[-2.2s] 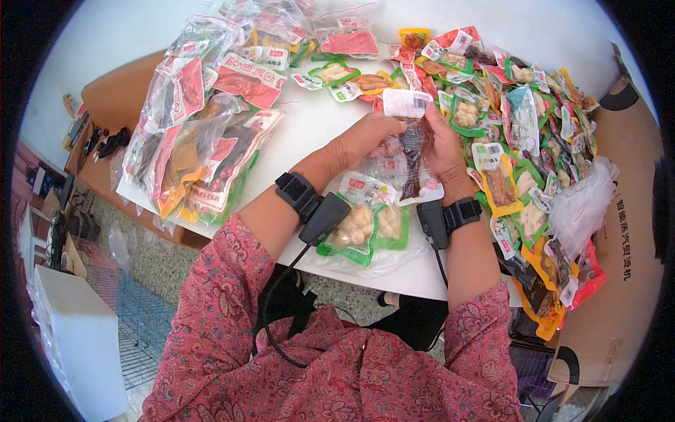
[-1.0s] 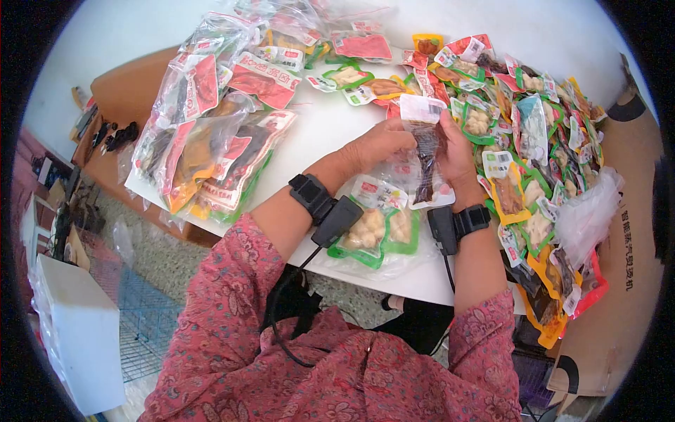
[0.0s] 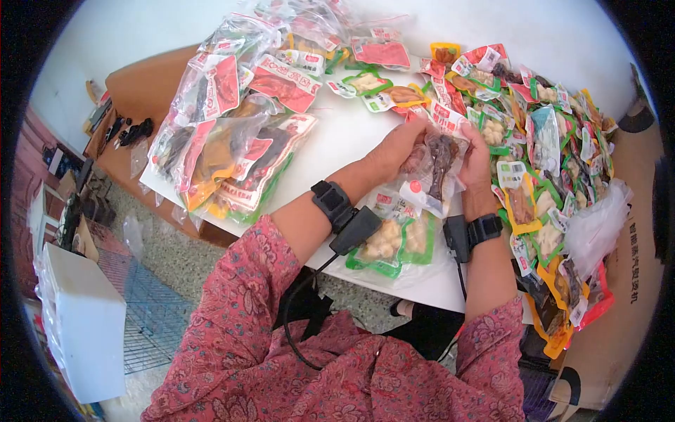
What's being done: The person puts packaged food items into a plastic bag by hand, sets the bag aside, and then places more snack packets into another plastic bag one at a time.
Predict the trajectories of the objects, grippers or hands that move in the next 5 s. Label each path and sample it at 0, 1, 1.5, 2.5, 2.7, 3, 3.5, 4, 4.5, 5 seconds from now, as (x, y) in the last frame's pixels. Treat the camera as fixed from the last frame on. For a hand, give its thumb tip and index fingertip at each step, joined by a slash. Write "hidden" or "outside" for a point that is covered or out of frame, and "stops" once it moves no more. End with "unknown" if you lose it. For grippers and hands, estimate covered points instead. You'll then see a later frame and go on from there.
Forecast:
clear duck leg packet with red and white label: (440, 160) (436, 160) (438, 162) (436, 163) (436, 163) (431, 160) (434, 159) (440, 146) (442, 141) (450, 143)
left hand: (433, 127)/(442, 141) (430, 123)/(443, 136) (430, 136)/(432, 143) (425, 148)/(432, 140) (428, 148)/(434, 139) (425, 127)/(432, 130) (427, 129)/(434, 128) (434, 137)/(437, 140) (430, 156)/(444, 139) (429, 158)/(443, 150)
right hand: (465, 124)/(455, 115) (470, 119)/(449, 112) (468, 123)/(449, 116) (466, 123)/(451, 114) (467, 123)/(450, 114) (462, 119)/(442, 113) (456, 120)/(441, 115) (455, 122)/(445, 114) (464, 120)/(453, 118) (468, 120)/(456, 118)

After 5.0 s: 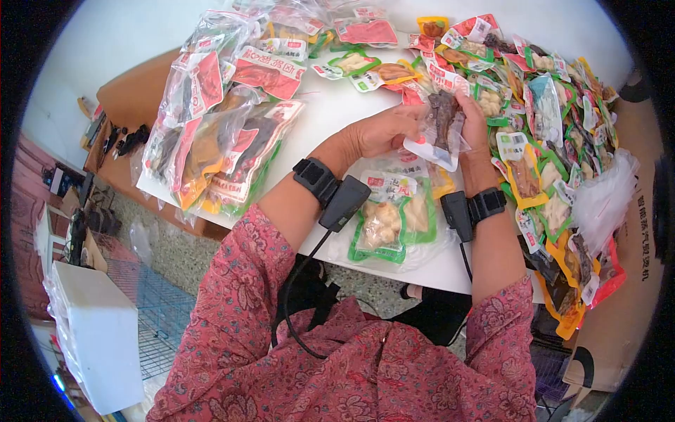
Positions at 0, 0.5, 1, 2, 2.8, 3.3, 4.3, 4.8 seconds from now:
clear duck leg packet with red and white label: (443, 116) (459, 110) (461, 109) (430, 89) (473, 209) (461, 224) (479, 227) (480, 226)
left hand: (421, 132)/(436, 123) (428, 136)/(440, 126) (438, 140)/(442, 136) (378, 72)/(386, 76) (465, 135)/(470, 145) (462, 149)/(469, 156) (462, 166)/(467, 165) (462, 169)/(470, 165)
right hand: (461, 91)/(448, 90) (481, 94)/(472, 89) (485, 90)/(476, 83) (469, 84)/(462, 79) (473, 268)/(460, 262) (441, 273)/(439, 261) (488, 265)/(499, 249) (509, 259)/(504, 244)

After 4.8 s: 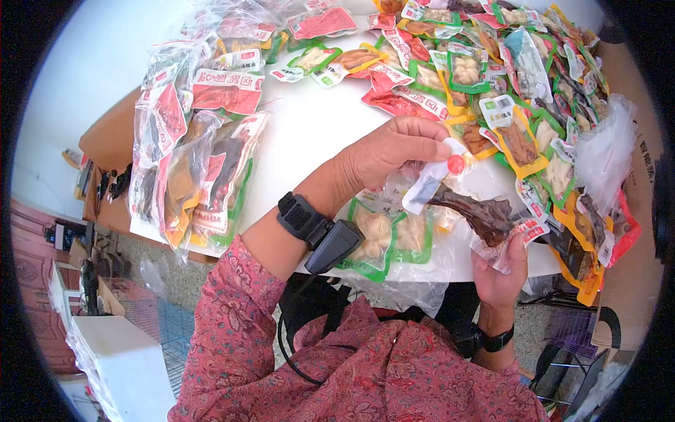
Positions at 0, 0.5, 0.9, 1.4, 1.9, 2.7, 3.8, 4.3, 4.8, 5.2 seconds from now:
clear duck leg packet with red and white label: (477, 211) (478, 210) (479, 210) (495, 196) (542, 140) (384, 204) (353, 184) (348, 192) (356, 201) (355, 198)
clear plastic bag with green snack packets: (399, 229) (399, 229) (399, 229) (399, 229) (399, 229) (404, 246) (385, 191) (390, 193) (394, 207) (391, 205)
red and white braised duck snack packet: hidden hidden hidden hidden hidden hidden (522, 74) (504, 58) (435, 64) (402, 51)
left hand: (445, 153)/(452, 146) (446, 153)/(455, 148) (446, 153)/(454, 146) (440, 122)/(448, 138) (467, 145)/(466, 138) (461, 142)/(459, 131) (383, 89)/(383, 88) (390, 94)/(395, 94) (403, 98)/(389, 70) (411, 103)/(409, 91)
right hand: (515, 239)/(508, 223) (521, 235)/(510, 217) (521, 236)/(505, 220) (535, 228)/(523, 219) (562, 112)/(550, 108) (400, 160)/(395, 140) (398, 182)/(398, 139) (502, 89)/(502, 79) (477, 25)/(462, 23) (454, 43)/(441, 44)

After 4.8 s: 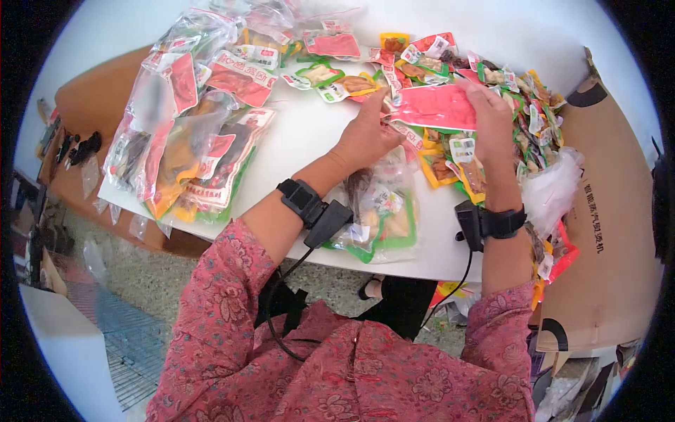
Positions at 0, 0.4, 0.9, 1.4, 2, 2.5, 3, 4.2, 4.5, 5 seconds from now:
clear duck leg packet with red and white label: (359, 195) (360, 192) (373, 192) (366, 196) stops
clear plastic bag with green snack packets: (382, 207) (383, 204) (396, 205) (393, 205) (393, 215) stops
red and white braised duck snack packet: (435, 108) (415, 93) (417, 135) (406, 106) (424, 129) (425, 138) (413, 143) stops
left hand: (400, 126)/(393, 103) (407, 131)/(404, 122) (400, 116)/(406, 132) (382, 107)/(383, 110) (406, 151)/(408, 150) (409, 150)/(414, 144) (402, 127)/(406, 125) (398, 146)/(407, 114) stops
right hand: (471, 87)/(460, 82) (450, 95)/(438, 93) (426, 118)/(415, 114) (427, 118)/(413, 110) (449, 115)/(438, 109) (449, 115)/(438, 110) (421, 121)/(411, 116) stops

